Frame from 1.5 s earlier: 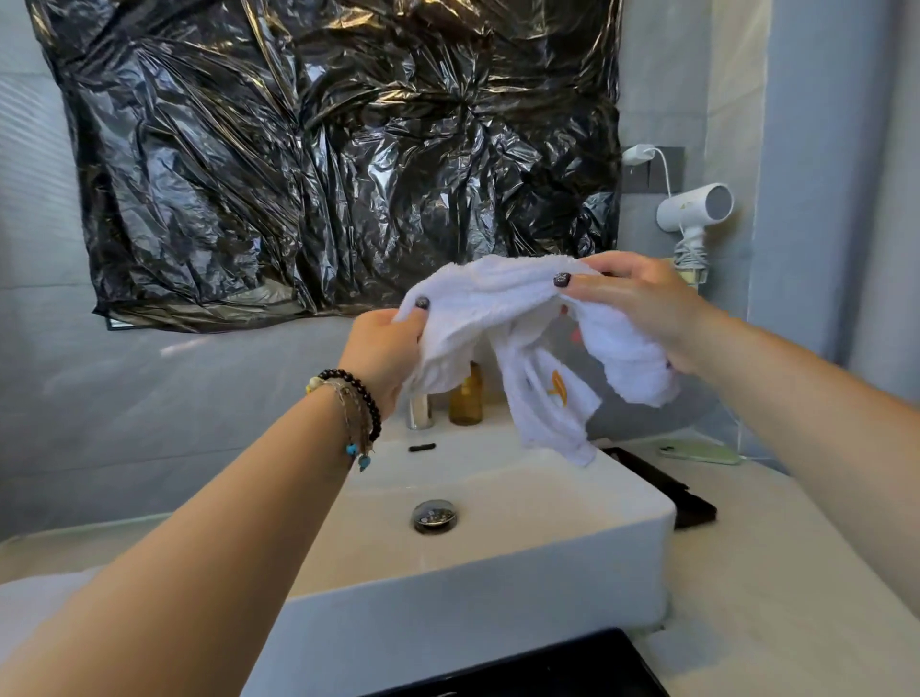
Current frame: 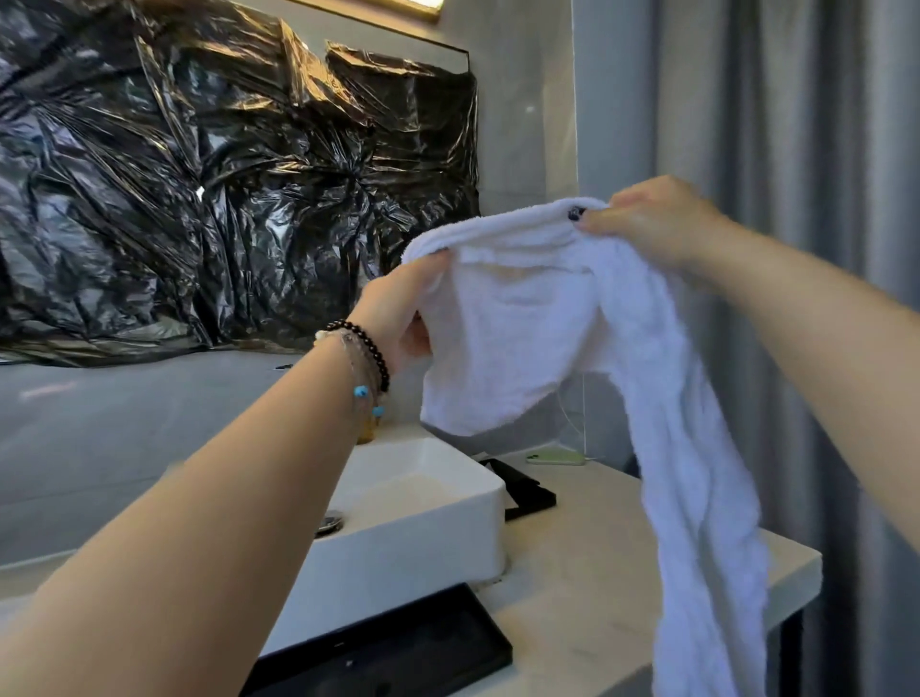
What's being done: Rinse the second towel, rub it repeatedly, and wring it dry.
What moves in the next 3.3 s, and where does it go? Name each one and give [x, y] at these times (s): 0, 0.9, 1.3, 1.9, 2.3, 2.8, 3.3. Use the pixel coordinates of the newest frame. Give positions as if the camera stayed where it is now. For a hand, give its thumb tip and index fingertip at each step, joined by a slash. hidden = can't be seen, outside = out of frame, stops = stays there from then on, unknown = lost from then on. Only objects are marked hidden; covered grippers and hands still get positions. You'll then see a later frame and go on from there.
white towel: [632, 366] [778, 482] [817, 547] [695, 555] [732, 604] [640, 534] [606, 583]
left hand: [454, 262]/[463, 275] [650, 428]/[627, 434] [636, 447]/[602, 431] [635, 385]/[619, 398] [601, 454]/[592, 469] [515, 419]/[513, 429] [510, 455]/[506, 449]
right hand: [561, 232]/[600, 243] [783, 355]/[773, 360] [766, 374]/[800, 368] [743, 418]/[752, 400] [792, 422]/[784, 429] [645, 387]/[644, 393] [599, 463]/[607, 448]

